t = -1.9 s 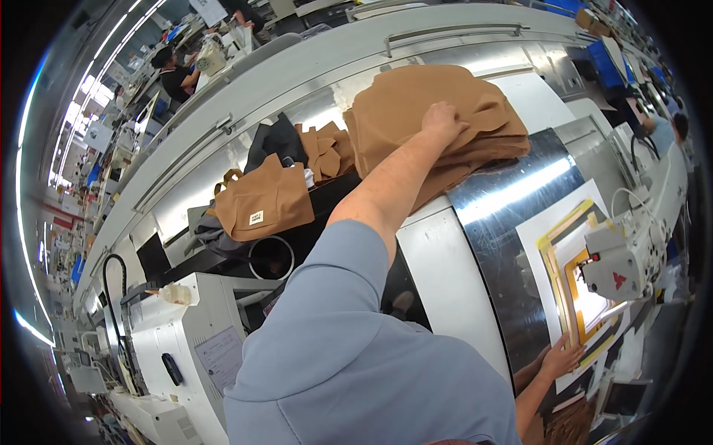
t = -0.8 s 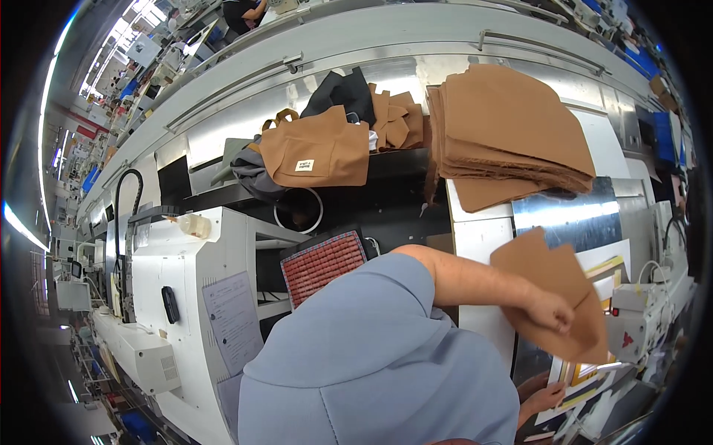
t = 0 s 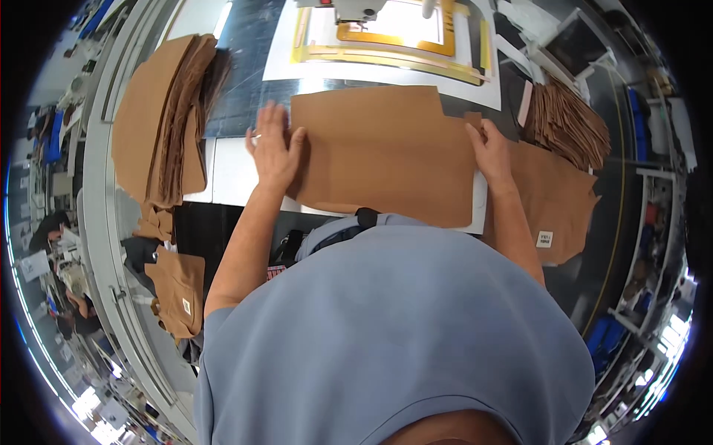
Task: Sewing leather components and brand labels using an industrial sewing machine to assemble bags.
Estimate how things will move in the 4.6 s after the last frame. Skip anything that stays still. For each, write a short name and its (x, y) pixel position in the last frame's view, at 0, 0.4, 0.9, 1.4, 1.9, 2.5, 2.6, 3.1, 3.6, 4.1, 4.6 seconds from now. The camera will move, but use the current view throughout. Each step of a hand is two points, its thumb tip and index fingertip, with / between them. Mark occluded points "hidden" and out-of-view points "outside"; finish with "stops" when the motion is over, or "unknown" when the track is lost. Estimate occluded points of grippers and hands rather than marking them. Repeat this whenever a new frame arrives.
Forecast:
large brown fabric panel: (381, 156) (390, 153) (391, 127) (384, 112) (392, 83) (413, 49) (414, 45) (415, 37) (406, 37) (397, 41) (398, 41)
left hand: (306, 132)/(284, 106) (313, 118)/(299, 108) (318, 73)/(301, 57) (314, 61)/(305, 66) (313, 26)/(309, 23) (280, 34)/(278, 31) (280, 37)/(279, 34) (325, 77)/(305, 48) (323, 82)/(312, 47) (334, 77)/(312, 47) (336, 81)/(314, 53)
right hand: (466, 128)/(472, 126) (436, 116)/(446, 119) (450, 83)/(458, 94) (446, 72)/(453, 79) (459, 42)/(465, 48) outside (483, 12)/(488, 12) (456, 84)/(475, 63) (456, 82)/(473, 61) (469, 84)/(476, 62) (474, 82)/(481, 62)

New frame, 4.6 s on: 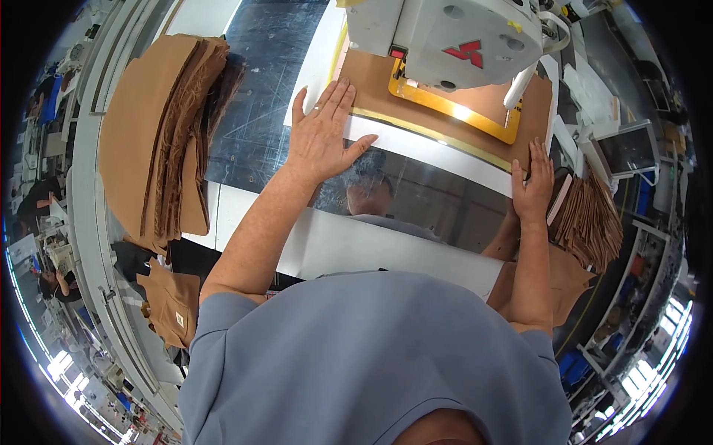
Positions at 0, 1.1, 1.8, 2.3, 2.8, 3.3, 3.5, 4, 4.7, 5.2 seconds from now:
large brown fabric panel: (455, 98) (460, 90) (462, 93) (463, 94) (460, 94) (466, 88) (465, 85) (462, 87) (463, 97) (462, 97)
left hand: (372, 136)/(350, 89) (369, 136)/(355, 87) (378, 132)/(376, 90) (382, 137)/(379, 96) (371, 130)/(363, 89) (362, 128)/(357, 88) (359, 128)/(354, 90) (361, 128)/(360, 93) (367, 131)/(366, 98) (372, 133)/(369, 95)
right hand: (517, 162)/(532, 141) (493, 180)/(512, 152) (465, 182)/(486, 151) (466, 179)/(487, 147) (453, 171)/(477, 144) (495, 176)/(519, 155) (495, 176)/(519, 155) (504, 183)/(525, 162) stops

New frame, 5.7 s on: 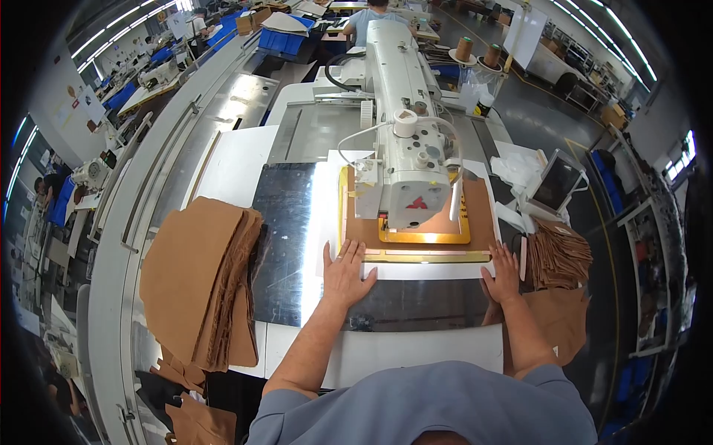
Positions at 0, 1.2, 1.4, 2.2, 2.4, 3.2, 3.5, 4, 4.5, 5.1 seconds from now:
large brown fabric panel: (423, 226) (445, 221) (437, 219) (424, 225) (419, 226) (420, 223) (416, 230) (419, 225) (445, 222) (430, 216)
left hand: (372, 269)/(360, 243) (343, 264)/(340, 239) (354, 262)/(347, 238) (362, 262)/(350, 235) (366, 263)/(352, 235) (368, 263)/(355, 232) (368, 263)/(352, 234) (366, 262)/(350, 234) (345, 259)/(336, 232) (340, 255)/(331, 230)
right hand: (483, 270)/(492, 245) (468, 267)/(481, 242) (477, 267)/(488, 243) (481, 264)/(490, 241) (484, 264)/(492, 240) (488, 262)/(496, 238) unknown

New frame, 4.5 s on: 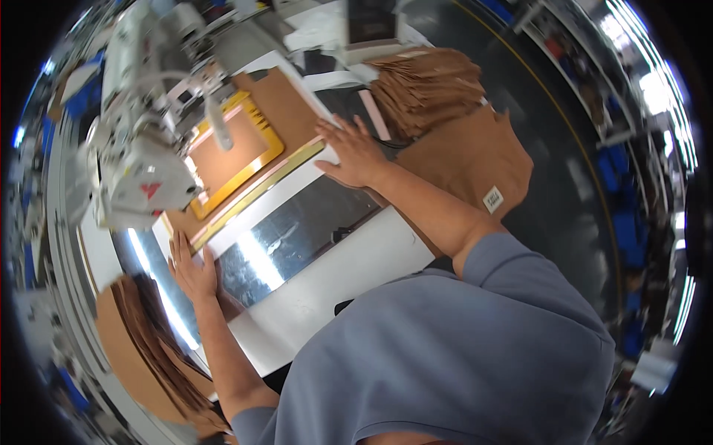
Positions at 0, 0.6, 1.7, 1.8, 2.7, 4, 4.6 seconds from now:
large brown fabric panel: (239, 150) (243, 146) (216, 161) (216, 161) (216, 161) (230, 143) (232, 141)
small brown pocket piece with brand label: (403, 57) (403, 57) (297, 187) (298, 204) (280, 169) (233, 159) (230, 157)
left hand: (204, 249)/(180, 232) (197, 248)/(176, 233) (277, 207)/(282, 198) (273, 217)/(277, 207) (254, 212)/(247, 210) (229, 209)/(216, 194) (229, 213)/(217, 194)
right hand: (319, 164)/(320, 127) (332, 103)/(335, 85) (289, 242)/(290, 228) (278, 232)/(275, 210) (242, 150)/(248, 143) (208, 161)/(208, 156) (201, 168)/(199, 162)

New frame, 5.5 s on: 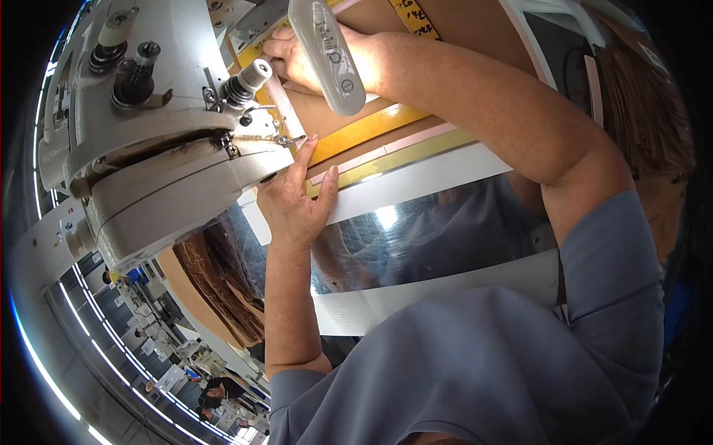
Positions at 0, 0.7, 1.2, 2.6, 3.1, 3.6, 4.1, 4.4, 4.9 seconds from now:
large brown fabric panel: (373, 95) (331, 121) (328, 125) (333, 121) (347, 151) (354, 176) (353, 208) (352, 226) (360, 250)
small brown pocket piece with brand label: (351, 91) (355, 74) (352, 66) (353, 63) (364, 77) (371, 93) (380, 112) (388, 124) (395, 145)
left hand: (332, 169)/(312, 138) (391, 166)/(356, 129) (412, 160)/(354, 119) (411, 161)/(358, 125) (411, 198)/(361, 144) (411, 220)/(370, 169) (422, 234)/(380, 185) (426, 243)/(385, 195) (431, 256)/(390, 210)
right hand: (284, 66)/(280, 61) (320, 113)/(292, 63) (320, 109)/(297, 63) (313, 97)/(291, 56) (325, 111)/(301, 73) (332, 122)/(308, 92) (344, 135)/(315, 110) (351, 146)/(323, 116) (357, 168)/(333, 132)

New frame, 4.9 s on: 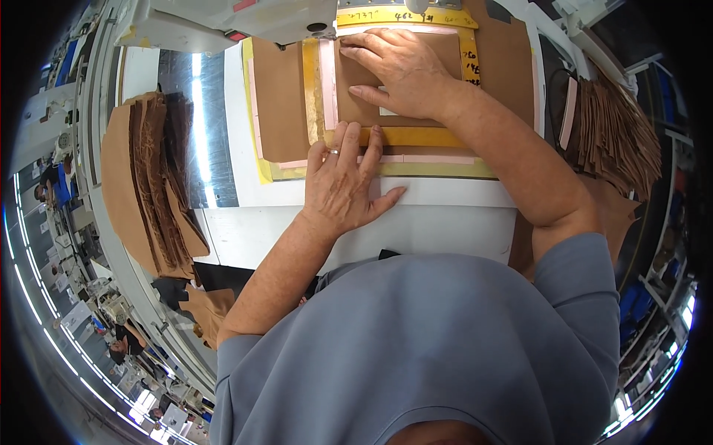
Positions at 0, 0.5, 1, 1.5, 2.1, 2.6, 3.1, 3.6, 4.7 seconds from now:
left hand: (398, 188)/(376, 130) (352, 101)/(353, 77) (343, 86)/(339, 56) (348, 86)/(336, 57) (352, 85)/(338, 56) (375, 99)/(355, 50) (372, 95)/(355, 51) (372, 93)/(357, 49) (360, 89)/(330, 50)
right hand: (355, 88)/(349, 51) (352, 91)/(346, 54) (381, 77)/(375, 49) (437, 41)/(448, 36) (442, 40)/(461, 44) (447, 61)/(443, 52) (386, 77)/(386, 43) (381, 78)/(377, 42) (374, 79)/(371, 41)

